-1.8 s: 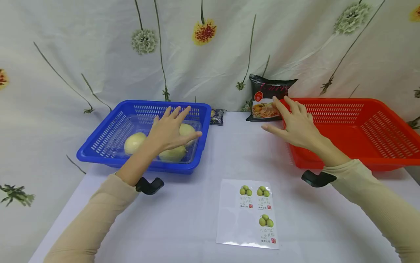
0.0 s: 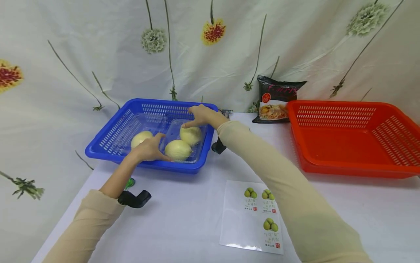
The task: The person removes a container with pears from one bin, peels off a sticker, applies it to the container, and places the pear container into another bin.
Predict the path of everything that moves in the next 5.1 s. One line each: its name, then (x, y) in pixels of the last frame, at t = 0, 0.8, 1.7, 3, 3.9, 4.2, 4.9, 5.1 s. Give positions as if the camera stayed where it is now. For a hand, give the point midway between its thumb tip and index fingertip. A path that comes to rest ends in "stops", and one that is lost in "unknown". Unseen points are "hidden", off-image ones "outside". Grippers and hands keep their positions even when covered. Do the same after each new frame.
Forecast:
clear plastic container with two pears: (184, 142) (182, 142) (181, 123) (208, 116) (242, 120) (248, 122) (254, 134) (252, 136)
left hand: (161, 147) (160, 147) (152, 128) (168, 108) (212, 114) (220, 118) (225, 127) (225, 130)
right hand: (177, 119) (176, 123) (181, 102) (224, 100) (258, 114) (265, 119) (271, 132) (270, 136)

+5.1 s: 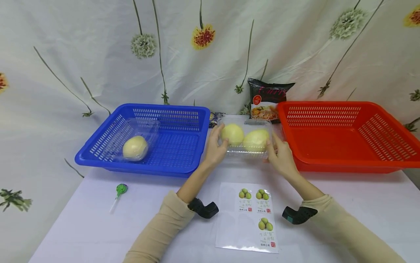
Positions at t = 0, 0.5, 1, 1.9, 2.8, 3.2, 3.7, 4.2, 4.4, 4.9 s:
clear plastic container with two pears: (244, 137) (243, 143) (242, 146) stops
pear label sticker: (263, 201) (263, 201) (263, 201) (263, 201) (263, 201) (263, 201) (263, 200) (258, 192) stops
left hand: (217, 132) (217, 136) (217, 140) (226, 149) (245, 187) (246, 194) (243, 190) (243, 182) (243, 180) (241, 176)
right hand: (261, 137) (260, 141) (258, 145) (264, 157) (255, 188) (256, 192) (256, 188) (252, 182) stops

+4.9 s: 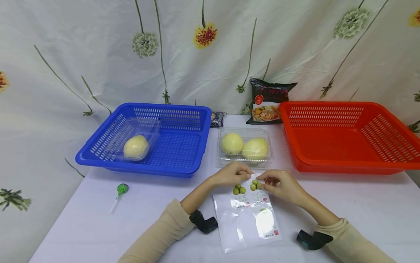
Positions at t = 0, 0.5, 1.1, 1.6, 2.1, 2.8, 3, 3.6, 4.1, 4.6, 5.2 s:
pear label sticker: (259, 191) (259, 192) (260, 193) (260, 181) (258, 165) (249, 148) (246, 142) (246, 137) (246, 139) stops
left hand: (242, 176) (242, 178) (242, 178) (246, 174) (244, 163) (235, 149) (233, 143) stops
right hand: (251, 184) (253, 188) (253, 190) (257, 173) (256, 158) (246, 145) (242, 144) (241, 140) (241, 142) stops

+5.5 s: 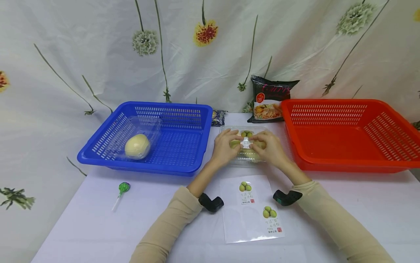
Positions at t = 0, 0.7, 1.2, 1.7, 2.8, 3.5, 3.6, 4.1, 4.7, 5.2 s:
left hand: (234, 143) (234, 140) (235, 138) (235, 138) (233, 136) (234, 144) (234, 146) (232, 151) (221, 129) (219, 127)
right hand: (242, 143) (239, 141) (239, 140) (238, 140) (240, 139) (243, 145) (243, 147) (247, 156) (261, 145) (259, 153)

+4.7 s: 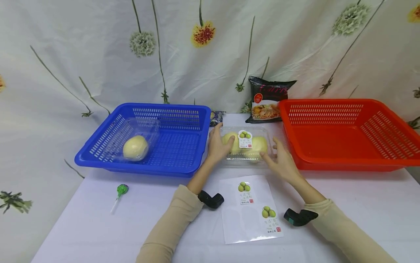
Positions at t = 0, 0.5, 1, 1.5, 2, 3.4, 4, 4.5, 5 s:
clear plastic container with two pears: (245, 145) (245, 146) (245, 145) (244, 144) (248, 144) (243, 147) (247, 134) (259, 123) (278, 118)
pear label sticker: (245, 139) (246, 139) (245, 139) (244, 138) (250, 137) (245, 138) (250, 124) (261, 112) (281, 106)
left hand: (219, 129) (217, 128) (223, 131) (221, 132) (221, 135) (222, 150) (225, 139) (235, 129) (254, 123)
right hand: (259, 146) (258, 153) (258, 153) (259, 150) (262, 146) (252, 151) (257, 138) (271, 125) (291, 120)

